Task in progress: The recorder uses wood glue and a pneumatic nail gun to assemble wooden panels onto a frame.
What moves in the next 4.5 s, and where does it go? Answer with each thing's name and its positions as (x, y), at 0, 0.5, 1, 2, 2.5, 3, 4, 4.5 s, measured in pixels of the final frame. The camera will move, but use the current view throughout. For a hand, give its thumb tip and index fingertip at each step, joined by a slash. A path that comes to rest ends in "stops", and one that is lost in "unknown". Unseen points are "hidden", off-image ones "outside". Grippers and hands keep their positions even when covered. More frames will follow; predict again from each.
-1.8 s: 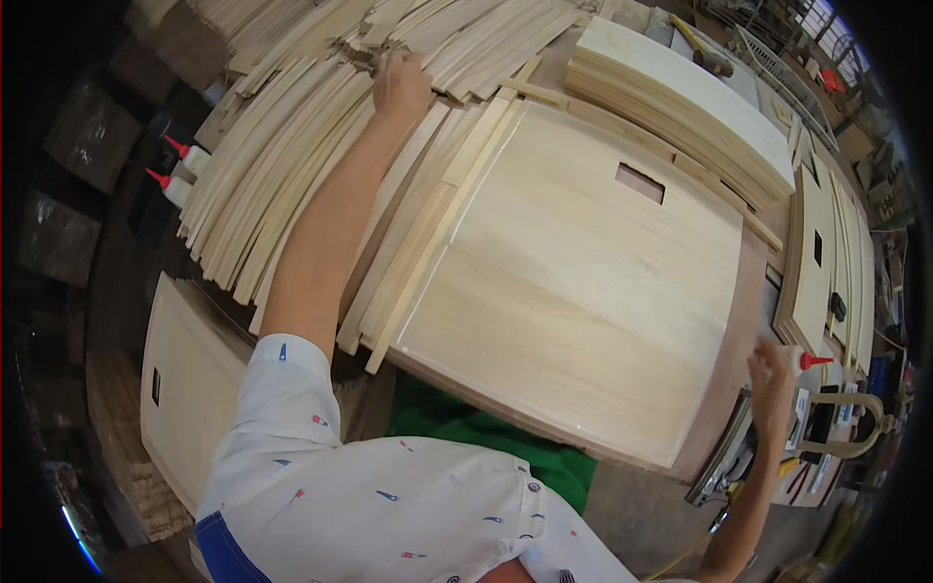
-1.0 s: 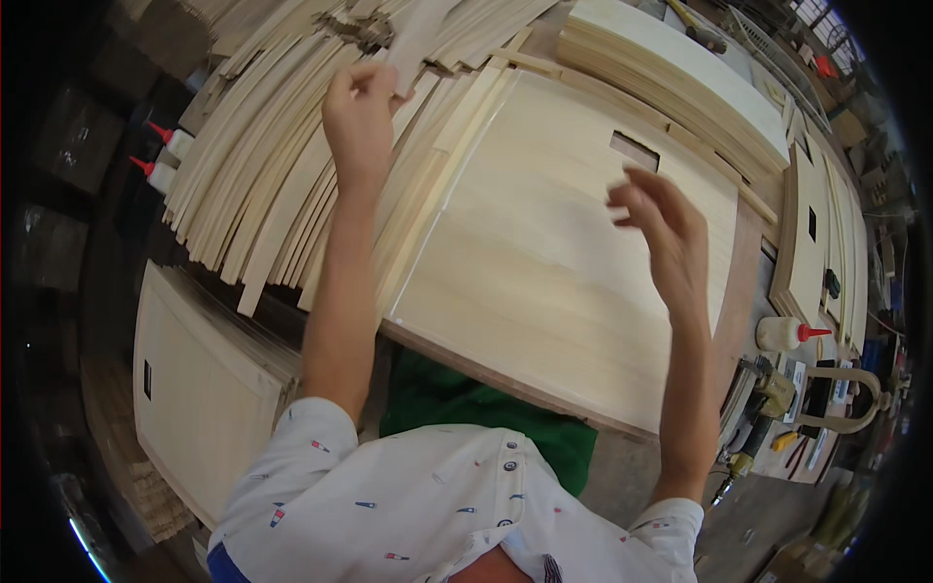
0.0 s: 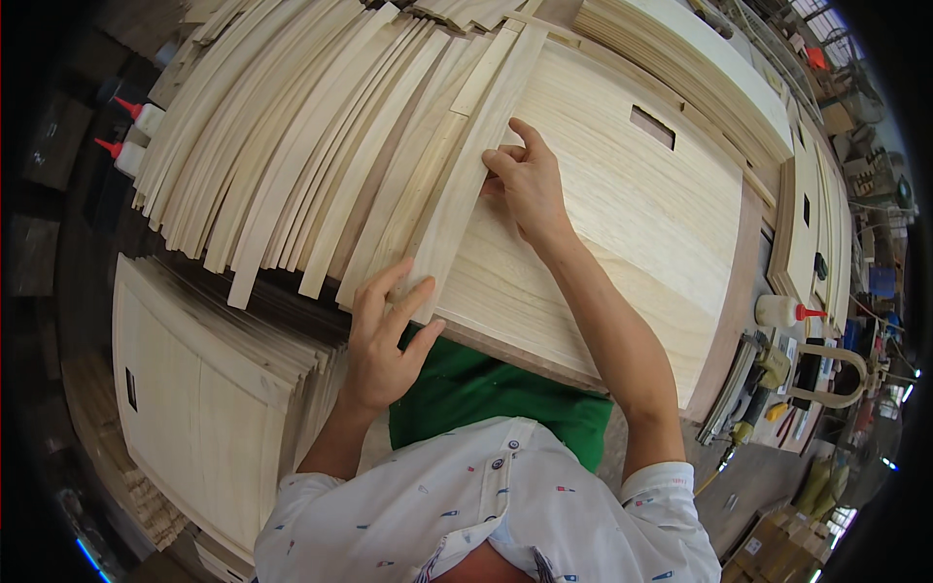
pneumatic nail gun: (764, 376) (764, 376) (764, 376) (764, 376) (764, 376) (764, 376) (762, 378) (788, 368)
flat wooden strip: (478, 153) (468, 155) (452, 176) (424, 174) (433, 163) (439, 170) (449, 182) (455, 170)
left hand: (434, 327)/(431, 284) (418, 314)/(417, 273) (404, 308)/(405, 270) (480, 109)/(485, 83) (477, 112)/(483, 86) unknown
right hand: (486, 153)/(508, 126) (483, 150)/(499, 123) (635, 181)/(633, 165) (722, 301)/(726, 290) (740, 253)/(744, 240) (728, 335)/(733, 320) (755, 399)/(761, 398) (780, 388)/(783, 384)

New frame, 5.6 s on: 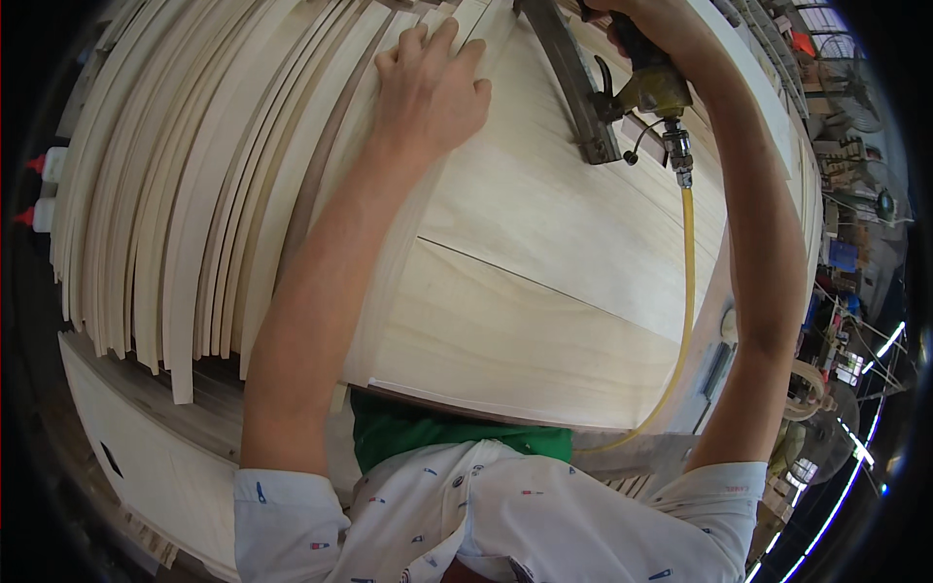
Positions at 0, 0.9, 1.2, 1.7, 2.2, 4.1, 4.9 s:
pneumatic nail gun: (620, 51) (659, 359) (643, 381) (531, 435) (434, 416) (571, 109) (519, 220)
flat wooden strip: (413, 204) (379, 270) (358, 256) (369, 289) (353, 300) (406, 206) (406, 206)
left hand: (473, 78)/(480, 44) (457, 175)/(460, 135) (411, 193)/(415, 151) (414, 241)/(417, 183) (408, 248)/(419, 208) unknown
right hand: outside/(601, 14) (675, 374)/(678, 366) (644, 397)/(651, 377) (544, 445)/(558, 412) (462, 432)/(477, 399) (563, 103)/(568, 102) (529, 253)/(550, 239)

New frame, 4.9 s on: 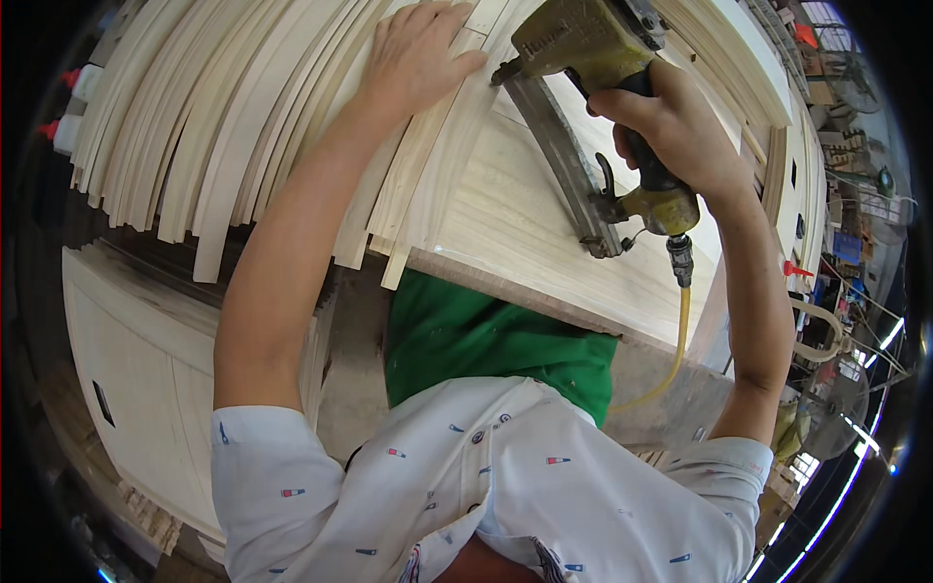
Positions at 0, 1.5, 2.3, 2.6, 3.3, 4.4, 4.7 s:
pneumatic nail gun: (595, 76) (750, 330) (745, 326) (746, 331) (746, 335) (769, 314) (794, 183)
flat wooden strip: hidden hidden outside (721, 87) (700, 65) (687, 64) (688, 63)
left hand: (479, 56)/(462, 6) (435, 38)/(428, 17) outside (683, 78)/(699, 80) (673, 63)/(685, 62) (657, 51)/(662, 44) (660, 52)/(665, 28)
right hand: (600, 109)/(610, 113) (749, 340)/(748, 341) (744, 339)/(741, 344) (743, 345)/(741, 348) (741, 350)/(739, 353) (764, 328)/(758, 329) (792, 192)/(784, 198)

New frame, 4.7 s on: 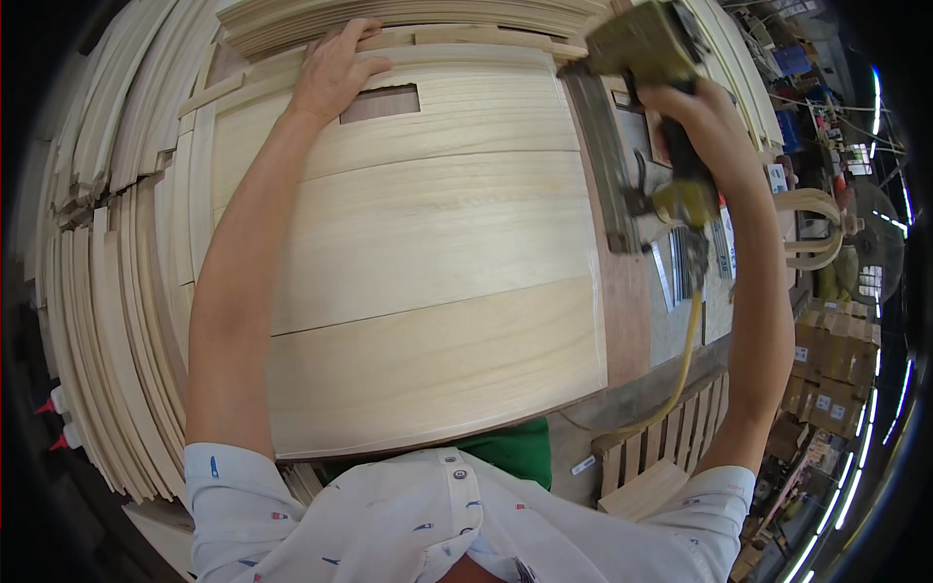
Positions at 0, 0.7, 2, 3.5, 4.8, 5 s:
pneumatic nail gun: (649, 80) (595, 47) (267, 69) (695, 266) stops
flat wooden strip: (397, 57) (335, 69) hidden (324, 84) stops
flat wooden strip: hidden hidden hidden hidden (126, 262) (148, 258)
left hand: (385, 60)/(374, 26) (373, 71)/(352, 35) (250, 125)/(221, 91) (243, 185)/(239, 162) (113, 313)/(116, 291) (128, 292)/(137, 273)
right hand: (651, 99)/(649, 110) (596, 48)/(601, 64) (238, 51)/(258, 54) (699, 285)/(701, 286) stops

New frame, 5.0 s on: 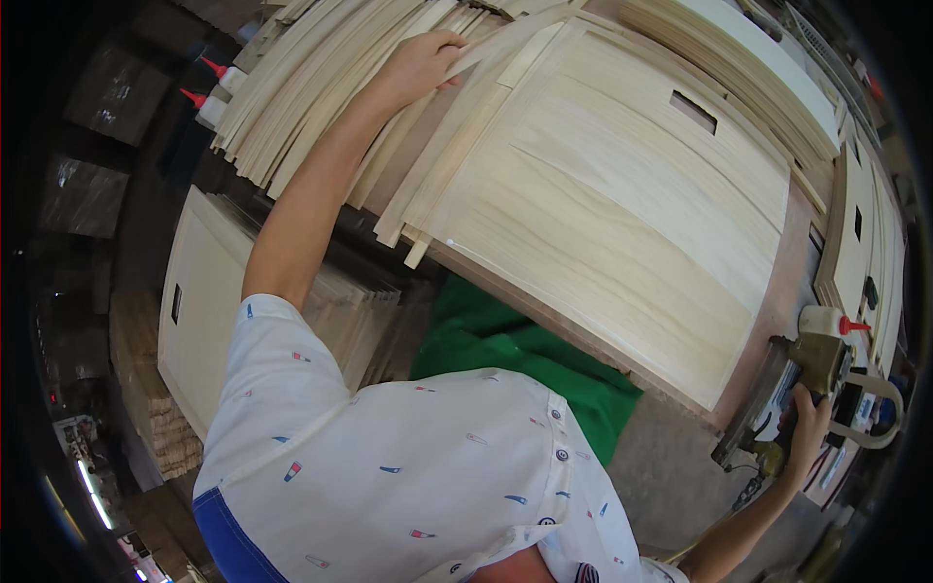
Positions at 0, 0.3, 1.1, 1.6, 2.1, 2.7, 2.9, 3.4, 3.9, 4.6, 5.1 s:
pneumatic nail gun: (805, 372) (808, 371) (809, 367) (817, 366) (815, 366) (802, 360) (790, 393) (771, 426) (774, 429) (749, 446) (743, 446)
flat wooden strip: (488, 48) (584, 139) (594, 219) (599, 310) (585, 304) (607, 331) (618, 335) (635, 342) (620, 335) (604, 323) (594, 309)
left hand: (455, 47)/(462, 49) (622, 123)/(629, 119) (605, 230)/(620, 224) (622, 359)/(640, 347) (605, 346)/(625, 335) (586, 329)/(611, 324) (585, 326)/(613, 322) (596, 335)/(629, 320) (670, 379)/(686, 377) stops
right hand: (804, 384)/(800, 399) (807, 383)/(801, 397) (808, 380)/(802, 396) (810, 379)/(806, 391) (809, 378)/(804, 391) (798, 373)/(797, 381) (796, 375)/(794, 385) (798, 385)/(796, 393) (798, 384)/(797, 393) (733, 463)/(735, 464) (727, 464)/(731, 468)

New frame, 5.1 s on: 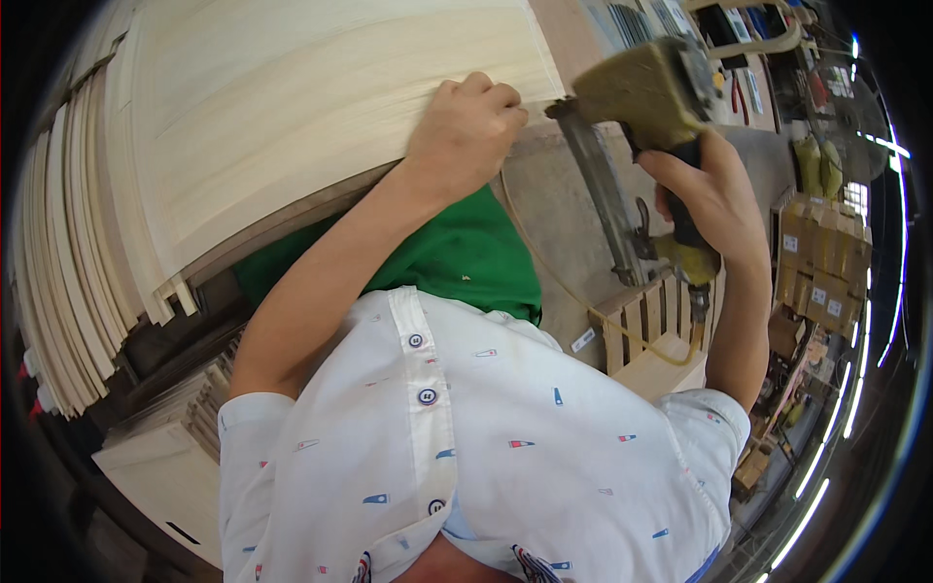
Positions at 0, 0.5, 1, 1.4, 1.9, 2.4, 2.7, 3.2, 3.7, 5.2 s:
pneumatic nail gun: (646, 124) (601, 78) (252, 135) (194, 191) (275, 110) (683, 90) (705, 173) (717, 213) (705, 177) (630, 22)
flat wooden strip: (357, 160) (330, 166) (299, 164) (361, 130) (366, 162) stops
strip of metal nails: hidden hidden hidden hidden hidden hidden hidden hidden (619, 52) (524, 0)
left hand: (509, 129)/(518, 121) (226, 246)/(198, 211) (211, 245)/(199, 220) (213, 247)/(199, 225) (209, 248)/(184, 215) (558, 184)/(545, 143) (626, 214)/(603, 182) (596, 62)/(608, 60) (606, 39)/(606, 41) (532, 2)/outside
right hand: (648, 155)/(658, 155) (620, 122)/(622, 111) (281, 185)/(307, 143) (227, 228)/(247, 195) (304, 170)/(325, 137) (699, 126)/(665, 107) (699, 208)/(682, 184) (717, 234)/(707, 211) (703, 202)/(691, 178) (626, 43)/(604, 34)

